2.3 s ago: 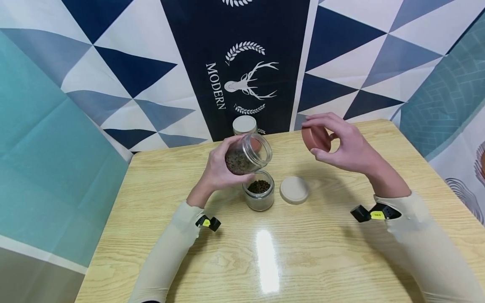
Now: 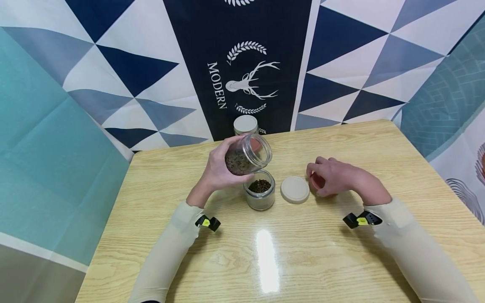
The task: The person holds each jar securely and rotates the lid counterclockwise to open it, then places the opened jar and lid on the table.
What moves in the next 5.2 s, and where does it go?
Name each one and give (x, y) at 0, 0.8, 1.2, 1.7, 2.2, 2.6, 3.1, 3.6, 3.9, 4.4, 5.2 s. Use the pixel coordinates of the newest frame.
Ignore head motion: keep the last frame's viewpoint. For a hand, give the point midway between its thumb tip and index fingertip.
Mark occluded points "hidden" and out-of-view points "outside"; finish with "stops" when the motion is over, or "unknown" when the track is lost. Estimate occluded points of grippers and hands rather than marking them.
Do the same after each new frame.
glass jar with dark contents: (248, 155) (249, 155) (249, 155) (248, 151) (239, 144) (238, 146) (226, 151) (212, 157) (201, 160) (200, 160) (213, 171)
left hand: (256, 156) (257, 157) (257, 157) (255, 153) (249, 142) (246, 143) (237, 148) (221, 155) (211, 156) (209, 157) (224, 169)

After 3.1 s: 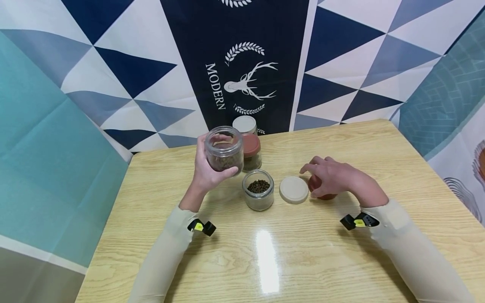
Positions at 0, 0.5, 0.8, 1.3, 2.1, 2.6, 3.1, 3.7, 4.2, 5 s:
glass jar with dark contents: (225, 151) (210, 158) (200, 161) (199, 160) (211, 172) (219, 182) (224, 188) (227, 192) stops
left hand: (236, 148) (220, 155) (210, 157) (208, 157) (223, 169) (227, 181) (233, 188) (236, 193) (236, 194) (228, 181)

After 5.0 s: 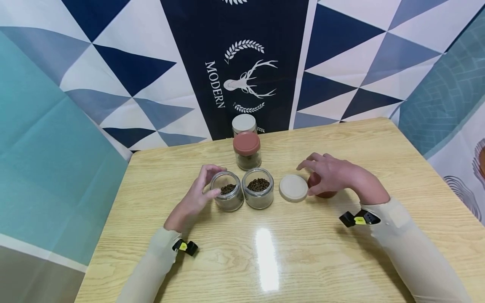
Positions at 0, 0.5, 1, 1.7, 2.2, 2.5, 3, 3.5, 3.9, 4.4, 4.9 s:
left hand: (228, 179) (221, 164) (219, 153) (221, 158) (221, 160) (221, 162) (222, 165) (222, 165) (223, 167) stops
right hand: (310, 183) (308, 170) (304, 160) (295, 150) (276, 144) (265, 142) (252, 142) (250, 141) (250, 149) (250, 153) (252, 155)

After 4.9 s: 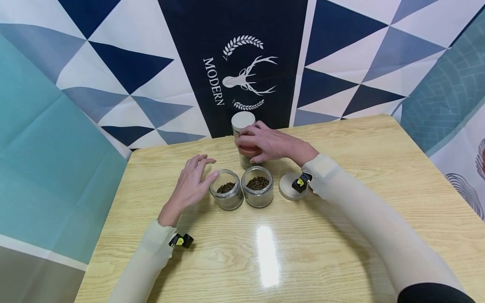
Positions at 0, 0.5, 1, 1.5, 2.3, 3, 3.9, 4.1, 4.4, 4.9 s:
glass jar with dark contents: (249, 160) (251, 161) (251, 160) (253, 156) (251, 142) (249, 128) (254, 139) (252, 142) (252, 148) (252, 150)
reddish-brown jar lid: (249, 148) (252, 150) (251, 148) (253, 142) (257, 131) (265, 124) (275, 134) (276, 138) (277, 144) (278, 146)
right hand: (252, 154) (252, 155) (252, 154) (254, 148) (257, 135) (262, 124) (271, 135) (271, 139) (274, 144) (274, 147)

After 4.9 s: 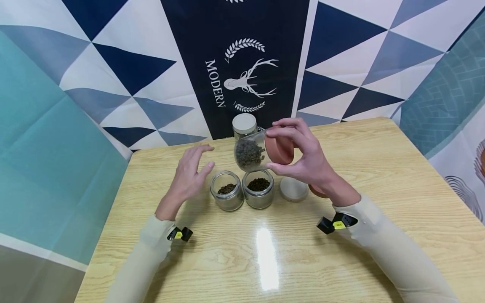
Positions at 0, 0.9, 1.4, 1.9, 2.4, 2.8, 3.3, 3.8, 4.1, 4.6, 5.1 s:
glass jar with dark contents: (254, 151) (255, 152) (253, 155) (251, 158) (249, 159) (246, 158) (246, 158) stops
reddish-brown jar lid: (280, 147) (281, 148) (278, 150) (275, 154) (272, 155) (267, 149) (268, 153) (268, 159) stops
left hand: (221, 155) (223, 138) (257, 154) (267, 158) (267, 156) (264, 155) (265, 157) stops
right hand: (275, 149) (276, 150) (273, 152) (269, 156) (266, 157) (271, 145) (267, 152) (270, 164) (269, 160) (266, 153) (267, 161)

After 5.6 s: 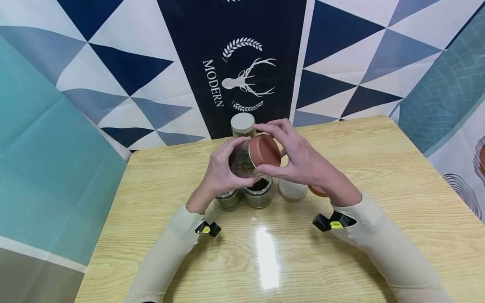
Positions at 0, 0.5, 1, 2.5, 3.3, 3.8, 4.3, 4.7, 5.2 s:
reddish-brown jar lid: (265, 152) (265, 154) (265, 155) (265, 153) (264, 156) (268, 155) (296, 150) (327, 147) (338, 150)
right hand: (264, 150) (263, 155) (264, 155) (264, 145) (263, 159) (270, 161) (299, 154) (328, 150) (336, 155)

